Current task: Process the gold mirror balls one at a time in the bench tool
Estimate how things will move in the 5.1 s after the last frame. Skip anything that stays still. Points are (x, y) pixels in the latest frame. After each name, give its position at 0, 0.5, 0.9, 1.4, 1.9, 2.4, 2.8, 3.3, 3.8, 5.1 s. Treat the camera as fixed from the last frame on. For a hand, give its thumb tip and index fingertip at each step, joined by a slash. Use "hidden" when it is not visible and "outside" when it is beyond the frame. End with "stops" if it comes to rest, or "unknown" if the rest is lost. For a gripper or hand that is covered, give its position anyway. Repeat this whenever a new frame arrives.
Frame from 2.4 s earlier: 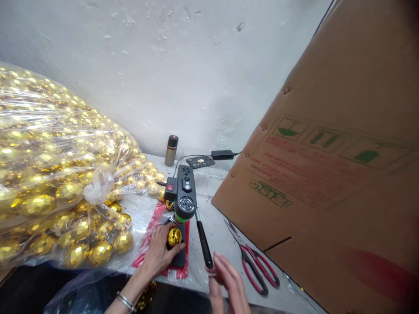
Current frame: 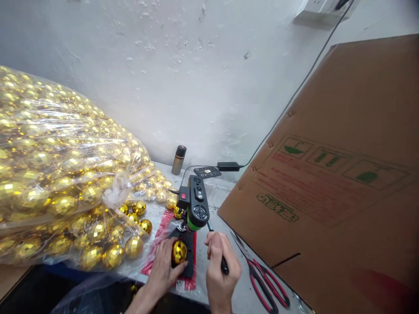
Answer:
gold mirror ball: (145, 227) (151, 230) (169, 232) (172, 238) (182, 242) (185, 243) (184, 242) (185, 241) (184, 242) hidden
black-handled drill press lever: (221, 259) (214, 266) (217, 261) (222, 253) (220, 256) (219, 261) (210, 274) (208, 275) (209, 274) (214, 260)
left hand: (182, 263)/(178, 242) (154, 231)/(154, 224) (165, 223)/(169, 223) (172, 233)/(168, 228) (181, 249)/(176, 234) (184, 252)/(182, 234) stops
right hand: (213, 240)/(205, 253) (209, 247)/(200, 257) (211, 241)/(203, 253) (215, 229)/(209, 249) (214, 232)/(209, 250) (214, 239)/(206, 254) (208, 257)/(197, 266) (206, 259)/(195, 267) (207, 260)/(196, 267) (210, 242)/(201, 257)

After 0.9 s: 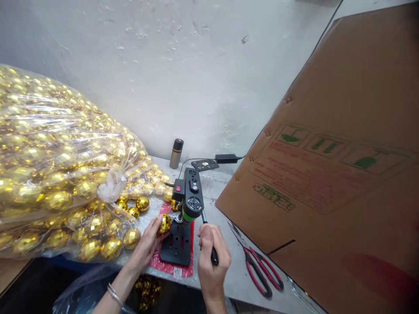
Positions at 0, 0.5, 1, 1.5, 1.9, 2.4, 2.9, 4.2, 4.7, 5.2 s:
gold mirror ball: (164, 223) (167, 228) (178, 232) (180, 233) (180, 232) (181, 231) (180, 232) hidden hidden hidden
black-handled drill press lever: (212, 249) (216, 241) (215, 244) (213, 249) (205, 261) (204, 263) (205, 262) (209, 249) stops
left hand: (162, 215)/(166, 216) (169, 225)/(166, 220) (179, 240)/(174, 226) (182, 242)/(180, 226) stops
right hand: (206, 230)/(197, 242) (209, 218)/(202, 237) (208, 221)/(202, 239) (208, 228)/(200, 242) (203, 246)/(193, 254) (201, 248)/(191, 255) (202, 248)/(192, 255) (204, 231)/(196, 246) (203, 231)/(196, 246) (201, 233)/(194, 242)

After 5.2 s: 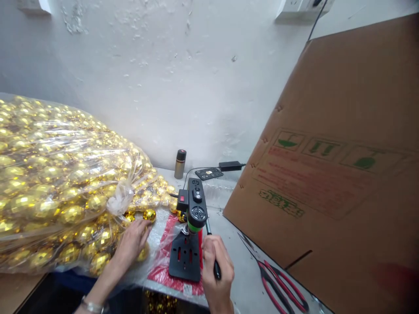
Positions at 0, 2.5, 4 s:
gold mirror ball: hidden (170, 240) (187, 249)
black-handled drill press lever: (215, 262) (221, 255) (221, 264)
left hand: (150, 230)/(153, 228) (167, 233)/(170, 232) (187, 258)/(189, 241)

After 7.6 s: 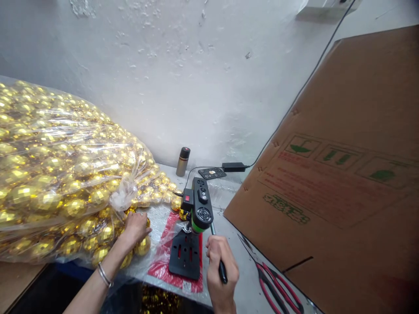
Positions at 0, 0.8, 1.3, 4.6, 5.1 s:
gold mirror ball: (145, 223) (181, 244) (188, 247) hidden hidden
black-handled drill press lever: (220, 264) (226, 257) (225, 260) (218, 262) (221, 261)
left hand: (149, 226)/(147, 221) (184, 249)/(181, 233) (192, 253)/(188, 237) (150, 209)/(152, 201) (167, 227)/(168, 228)
right hand: (214, 244)/(206, 255) (218, 233)/(213, 251) (216, 237)/(210, 253) (212, 243)/(202, 250) (214, 239)/(206, 251)

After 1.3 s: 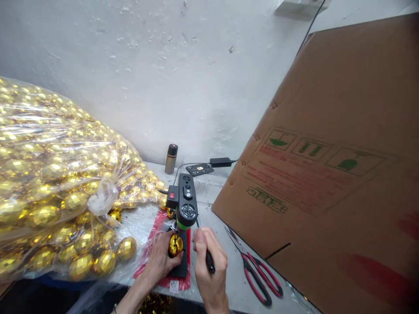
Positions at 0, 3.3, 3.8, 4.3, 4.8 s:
gold mirror ball: hidden hidden (154, 234) (155, 246) (166, 242)
left hand: (180, 250)/(177, 234) (137, 209)/(140, 201) (154, 227)/(155, 228) (154, 234)/(159, 236) (174, 241)/(166, 233)

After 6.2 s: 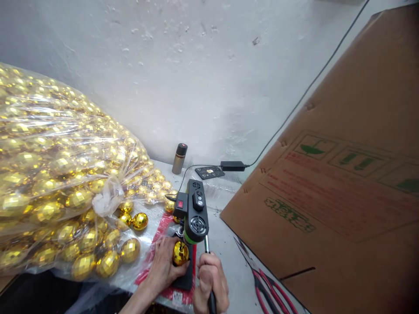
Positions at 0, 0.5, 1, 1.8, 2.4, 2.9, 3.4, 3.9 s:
gold mirror ball: (139, 222) (139, 222) (139, 222) (140, 224) (159, 245) (173, 253) (180, 252) (180, 255)
black-handled drill press lever: (210, 286) (210, 283) (225, 270) (218, 277) (221, 277) (220, 278) (220, 282) (215, 288)
left hand: (184, 262)/(182, 244) (183, 261)/(182, 243) (184, 260)/(181, 241) (147, 233)/(147, 222) (164, 239)/(159, 227) (177, 255)/(176, 238) (181, 257)/(182, 240) (184, 261)/(182, 241)
right hand: (207, 268)/(196, 279) (205, 270)/(194, 281) (215, 243)/(208, 265) (210, 249)/(202, 267) (213, 248)/(205, 270) (210, 249)/(204, 271) (210, 251)/(202, 270) (208, 260)/(199, 276)

